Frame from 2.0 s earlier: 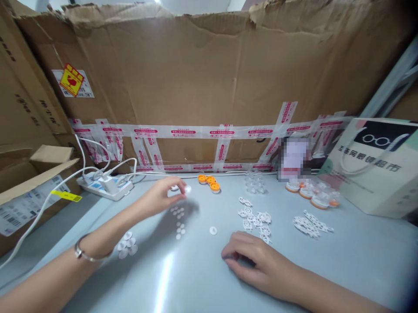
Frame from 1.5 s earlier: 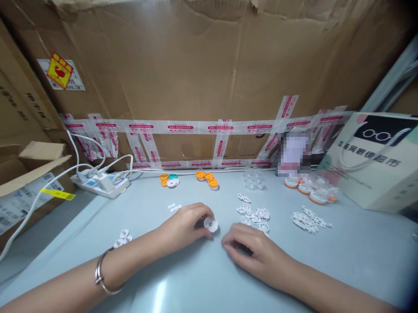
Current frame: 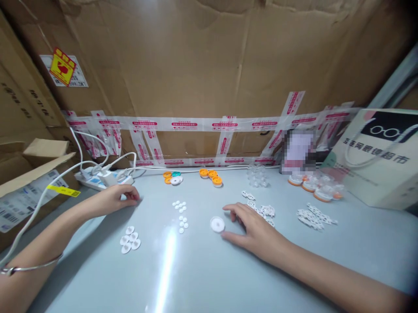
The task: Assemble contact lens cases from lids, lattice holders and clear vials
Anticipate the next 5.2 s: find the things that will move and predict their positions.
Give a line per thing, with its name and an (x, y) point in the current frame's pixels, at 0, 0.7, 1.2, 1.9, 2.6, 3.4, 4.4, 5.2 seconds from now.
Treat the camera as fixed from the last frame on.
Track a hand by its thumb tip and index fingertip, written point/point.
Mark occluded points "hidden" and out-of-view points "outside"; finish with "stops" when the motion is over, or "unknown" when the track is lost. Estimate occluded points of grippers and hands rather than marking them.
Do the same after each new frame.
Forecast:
left hand: (139, 201)/(138, 202) (143, 204)/(139, 206) (150, 202)/(150, 204) (219, 222)/(220, 224) (207, 224)/(214, 222) (206, 235)/(221, 227) (208, 236)/(222, 227) (206, 228)/(218, 219)
right hand: (225, 233)/(223, 214) (219, 225)/(218, 217) (222, 234)/(220, 223) (229, 236)/(224, 226) (232, 227)/(228, 223) (227, 230)/(219, 229) (226, 230)/(218, 228) (221, 221)/(214, 220)

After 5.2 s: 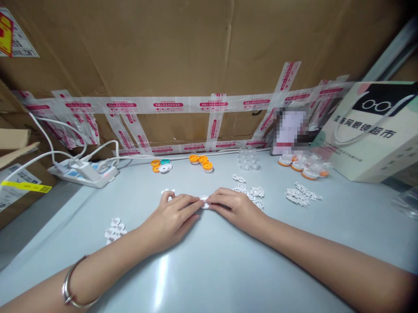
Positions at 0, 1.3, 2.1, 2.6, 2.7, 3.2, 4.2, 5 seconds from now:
left hand: (195, 214)/(207, 204) (162, 192)/(165, 193) (157, 194)/(163, 200) (160, 193)/(162, 198) (158, 194)/(162, 198) (189, 205)/(192, 208) (190, 206)/(200, 205) (166, 190)/(169, 193)
right hand: (210, 206)/(203, 205) (204, 212)/(202, 195) (205, 208)/(200, 198) (206, 208)/(200, 199) (206, 208)/(200, 199) (206, 210)/(198, 201) (206, 212)/(196, 202) (208, 212)/(196, 195)

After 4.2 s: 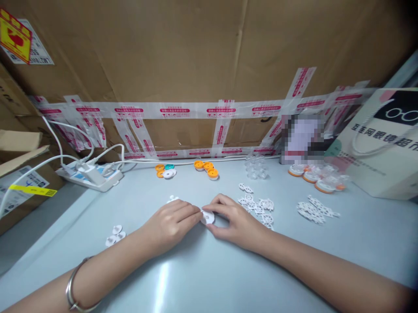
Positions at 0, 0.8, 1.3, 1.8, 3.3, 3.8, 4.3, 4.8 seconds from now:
left hand: (194, 218)/(204, 217) (169, 199)/(173, 202) (173, 205)/(177, 209) (177, 210)/(181, 212) (199, 245)/(211, 225) (201, 245)/(211, 226) (200, 245)/(210, 226) (197, 241)/(211, 225)
right hand: (211, 225)/(201, 213) (212, 225)/(201, 206) (212, 225)/(204, 198) (231, 225)/(222, 221) (215, 217)/(209, 217) (216, 219)/(209, 219) (216, 222)/(210, 221) (225, 197)/(224, 201)

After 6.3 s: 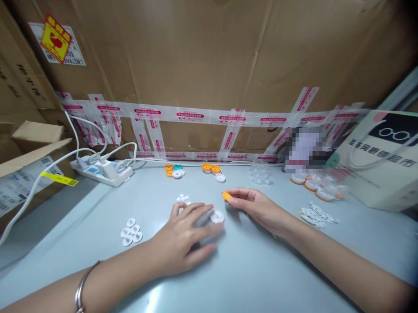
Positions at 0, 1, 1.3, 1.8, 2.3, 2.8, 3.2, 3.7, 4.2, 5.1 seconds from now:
white round lid base: (217, 217) (219, 220) (219, 220) hidden hidden hidden hidden hidden (223, 208) (228, 210)
orange round lid: (227, 197) (221, 212) (221, 214) (221, 215) (220, 219) (219, 219) (220, 218) (218, 216) (220, 208) (225, 212)
left hand: (211, 246)/(225, 228) (215, 265)/(227, 227) (215, 264)/(227, 228) (209, 246)/(218, 232) (221, 225)/(223, 212) (222, 224)/(224, 215) (218, 224)/(225, 213) (218, 222)/(226, 216) (217, 215)/(221, 201) (220, 221)/(227, 206)
right hand: (229, 201)/(223, 195) (223, 221)/(212, 209) (222, 222)/(211, 210) (223, 223)/(214, 211) (224, 233)/(219, 208) (222, 231)/(223, 209) (221, 232)/(223, 210) (221, 227)/(215, 217) (222, 217)/(217, 203) (234, 214)/(229, 213)

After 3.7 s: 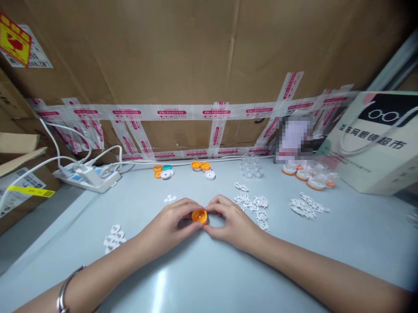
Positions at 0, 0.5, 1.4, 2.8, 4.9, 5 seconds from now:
white lattice holder stem: hidden hidden hidden hidden (305, 193) (299, 180)
left hand: (200, 222)/(209, 215) (199, 215)/(204, 200) (199, 222)/(204, 207) (196, 224)/(202, 209) (198, 223)/(205, 204) (199, 225)/(205, 203)
right hand: (205, 227)/(200, 216) (203, 217)/(201, 202) (211, 214)/(208, 213) (208, 212)/(205, 215) (302, 178)/(309, 177) (295, 171)/(299, 172)

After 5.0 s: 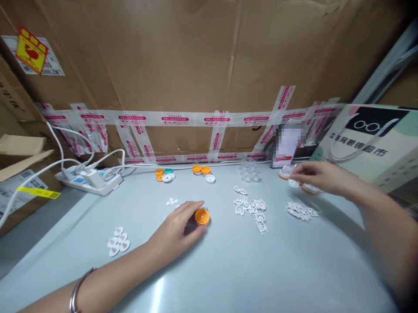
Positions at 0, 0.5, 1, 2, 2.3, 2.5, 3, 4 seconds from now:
white lattice holder stem: (294, 183) (208, 202) (192, 203) (191, 202) (200, 212) (201, 213) (201, 213) (195, 201)
white lattice basket cover: hidden (244, 193) (244, 193) (212, 203) (204, 208) (203, 208) (202, 208) (198, 206)
left hand: (202, 226)/(207, 205) (198, 217)/(200, 201) (193, 211)/(194, 203) (192, 208)/(193, 202) (200, 221)/(204, 212) (202, 221)/(205, 211) (201, 219)/(206, 208) (194, 203)/(194, 204)
right hand: (290, 176)/(294, 177) (208, 199)/(210, 206) (210, 197)/(209, 203) (215, 198)/(216, 201) (209, 203)/(208, 203) (209, 202)/(207, 204) (202, 212)/(200, 204) (200, 210)/(196, 199)

